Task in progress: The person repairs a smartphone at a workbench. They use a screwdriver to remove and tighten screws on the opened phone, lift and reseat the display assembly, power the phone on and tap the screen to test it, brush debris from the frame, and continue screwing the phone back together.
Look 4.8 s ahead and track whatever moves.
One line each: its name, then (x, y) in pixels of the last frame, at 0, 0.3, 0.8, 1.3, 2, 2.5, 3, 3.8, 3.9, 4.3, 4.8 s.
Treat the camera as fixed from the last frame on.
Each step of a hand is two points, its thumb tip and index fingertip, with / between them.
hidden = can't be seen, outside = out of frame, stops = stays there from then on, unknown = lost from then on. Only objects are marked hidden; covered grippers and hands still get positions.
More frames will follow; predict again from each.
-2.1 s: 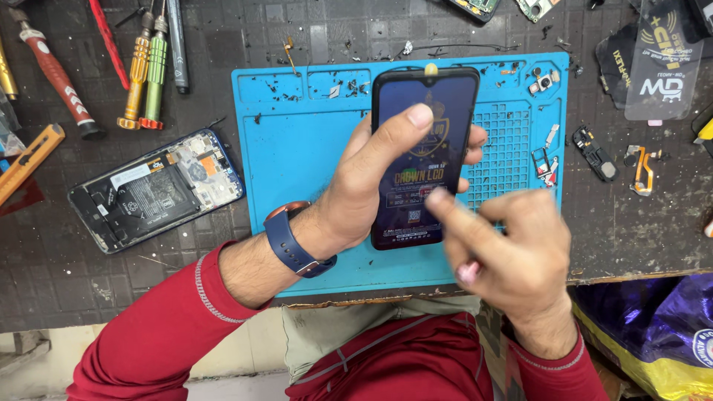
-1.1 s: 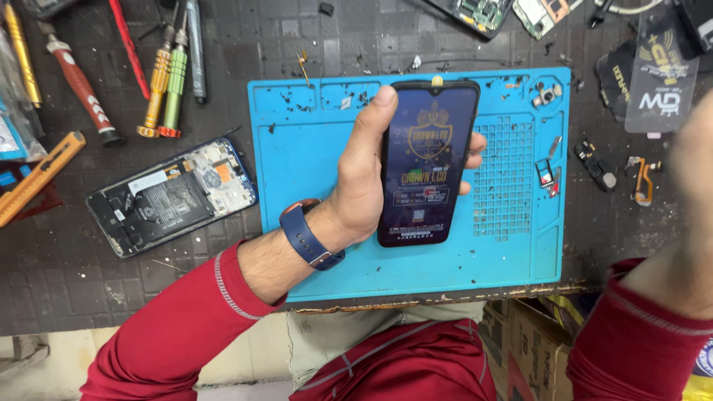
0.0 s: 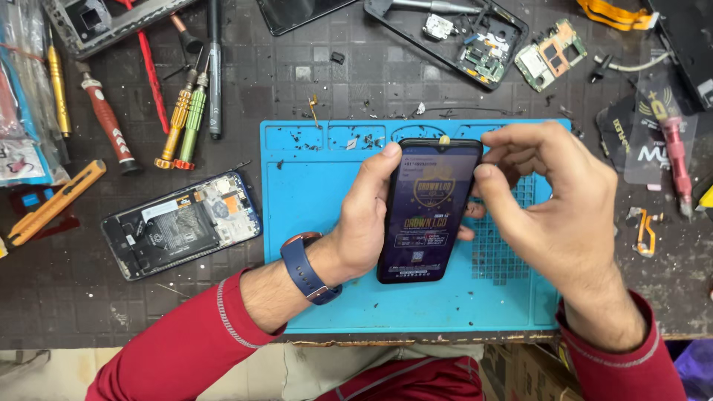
black smartphone with printed screen film: (430, 211) (427, 215) (429, 219) (425, 208) (434, 216) (429, 206) (432, 206) (421, 188) (422, 190) stops
left hand: (392, 143)/(470, 157) (390, 148)/(466, 163) (395, 152)/(469, 163) (385, 138)/(460, 155) (400, 154)/(469, 165) (384, 137)/(466, 149) (387, 141)/(471, 150) (362, 117)/(462, 126) (362, 120)/(463, 130) (405, 224)/(437, 185) (399, 236)/(431, 181)
right hand: (484, 165)/(494, 135) (478, 178)/(497, 149) (487, 168)/(493, 151) (471, 178)/(477, 167) (486, 167)/(498, 169) (478, 176)/(545, 122) (439, 207)/(522, 129) (437, 241)/(411, 181) (443, 239)/(418, 178) (456, 222)/(425, 187) (444, 209)/(424, 192)

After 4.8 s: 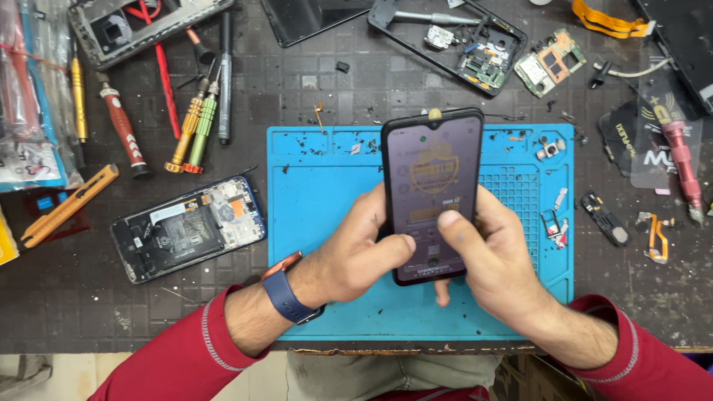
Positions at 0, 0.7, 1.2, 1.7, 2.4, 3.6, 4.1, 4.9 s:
black smartphone with printed screen film: (432, 197) (433, 195) (432, 194) (432, 193) (434, 191) (394, 232) stops
left hand: (404, 242)/(436, 188) (406, 239)/(432, 186) (409, 240)/(434, 182) (410, 223)/(434, 185) (408, 230)/(439, 185) (334, 166)/(427, 189) (335, 166)/(428, 184) (355, 188)/(432, 202)
right hand: (450, 216)/(429, 201) (444, 239)/(428, 198) (458, 228)/(433, 199) (458, 224)/(430, 197) (452, 243)/(429, 194) (432, 299)/(402, 210) (433, 297)/(403, 211) (435, 301)/(407, 215)

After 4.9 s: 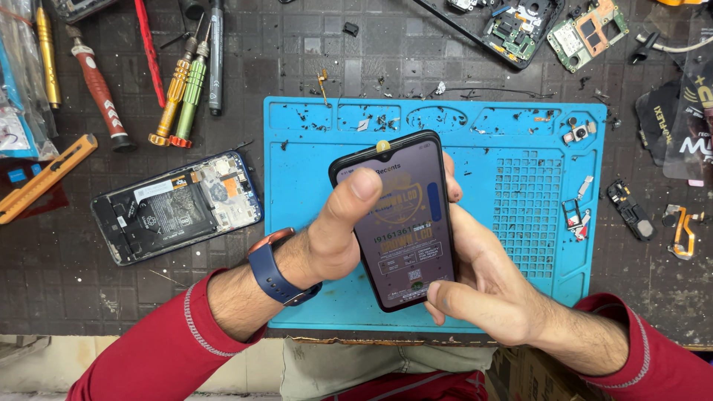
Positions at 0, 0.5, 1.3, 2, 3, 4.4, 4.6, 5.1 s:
black smartphone with printed screen film: (401, 221) (403, 217) (398, 220) (458, 171) (442, 168) (422, 189) (411, 192) (421, 199)
left hand: (358, 172)/(439, 187) (347, 167)/(441, 181) (352, 170)/(437, 170) (427, 203)/(461, 172) (411, 192)/(446, 145) (412, 207)/(469, 167) (405, 204)/(459, 174) (384, 181)/(459, 171)
right hand: (436, 290)/(411, 200) (437, 288)/(411, 196) (433, 289)/(405, 193) (477, 207)/(452, 166) (437, 268)/(439, 162) (435, 275)/(407, 205) (486, 231)/(463, 207) (461, 231)/(427, 218)

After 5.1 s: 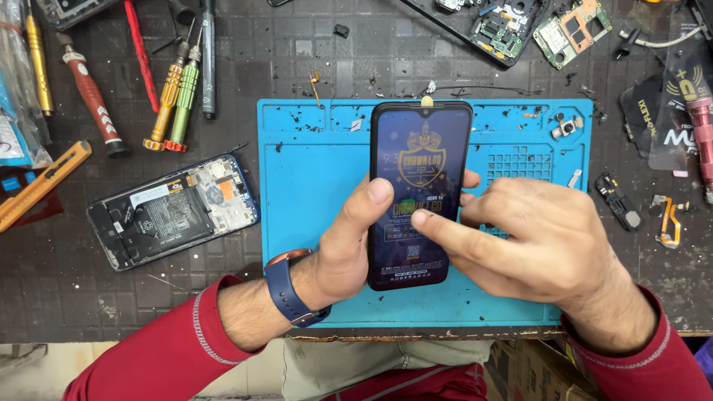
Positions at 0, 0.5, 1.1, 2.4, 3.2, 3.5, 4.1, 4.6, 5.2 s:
black smartphone with printed screen film: (417, 196) (420, 198) (419, 198) (417, 195) (405, 187) (395, 179) (416, 192) (404, 184) (418, 194)
left hand: (380, 180)/(454, 167) (387, 191)/(448, 159) (390, 190)/(443, 160) (372, 174)/(453, 171) (355, 171)/(434, 161) (341, 161)/(432, 150) (375, 174)/(437, 159) (352, 164)/(436, 151) (383, 178)/(444, 168)
right hand: (457, 226)/(423, 215) (447, 227)/(413, 211) (447, 221)/(425, 177) (446, 282)/(415, 183) (455, 267)/(426, 180) (462, 290)/(424, 199) (433, 302)/(397, 217) (466, 287)/(428, 187) (442, 321)/(396, 229)

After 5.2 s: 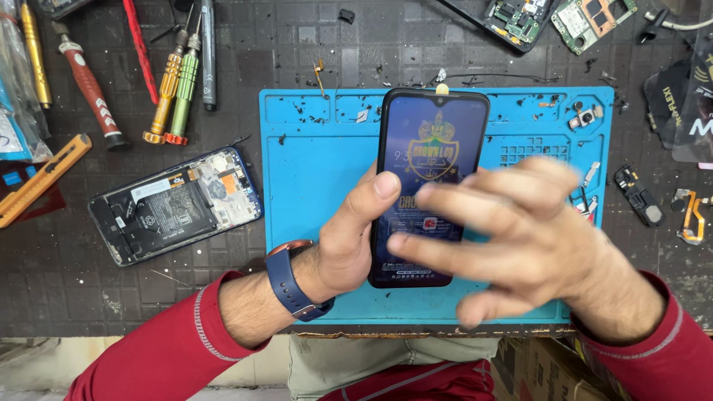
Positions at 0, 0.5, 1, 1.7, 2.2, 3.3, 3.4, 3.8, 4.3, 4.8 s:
black smartphone with printed screen film: (426, 188) (430, 191) (430, 195) (423, 188) (400, 185) (455, 179) (446, 179) (410, 168) (428, 225) (391, 265)
left hand: (389, 172)/(452, 161) (386, 178)/(459, 166) (412, 180)/(472, 182) (385, 177)/(463, 161) (364, 156)/(423, 126) (428, 202)/(424, 132) (422, 190)/(423, 135) (401, 168)/(400, 104) (290, 84)/(390, 183) (420, 248)/(462, 214)
right hand: (449, 320)/(402, 224) (574, 368)/(469, 233) (594, 311)/(530, 190) (662, 142)/(673, 106) (396, 288)/(448, 262) (489, 258)/(491, 221) (485, 259)/(487, 221) (461, 246)/(466, 207) (530, 199)/(517, 186) (459, 203)/(451, 184)

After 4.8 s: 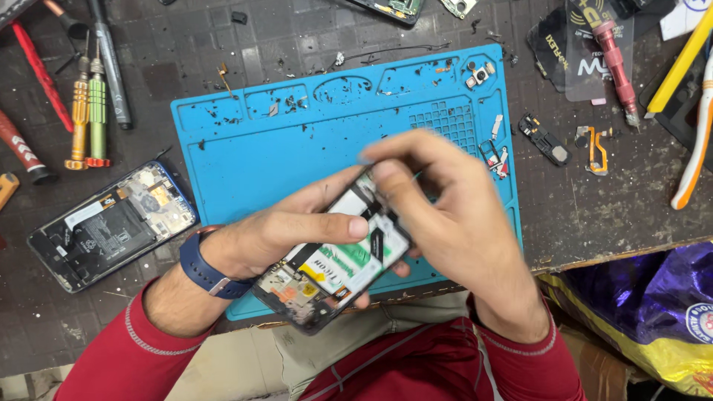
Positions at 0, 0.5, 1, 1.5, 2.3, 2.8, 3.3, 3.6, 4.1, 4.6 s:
black smartphone with printed screen film: (340, 247) (344, 212) (349, 205) (358, 205) (357, 202) (348, 211) (347, 210) (346, 211) (355, 212) (357, 211)
small black speaker module: (544, 139) (548, 139) (615, 59) (476, 41) (431, 127) (392, 134) (350, 159) (347, 161) (358, 163) (347, 153)
white and orange toothbrush: (699, 150) (699, 150) hidden hidden hidden hidden hidden hidden hidden (413, 205)
left hand: (356, 225)/(401, 188) (347, 181)/(390, 135) (346, 167)/(388, 122) (346, 151)/(396, 122) (322, 138)/(386, 117) (363, 204)/(337, 117) (354, 170)/(352, 152) (352, 167)/(348, 158) (362, 166)/(363, 155) (359, 157)/(366, 152)
right hand: (393, 177)/(386, 162) (553, 172)/(574, 162) (644, 87)/(619, 91) (503, 61)/(493, 42) (426, 128)/(465, 99) (407, 144)/(437, 113) (392, 163)/(417, 130) (634, 107)/(647, 97) (601, 204)/(617, 166) (443, 253)/(440, 207)

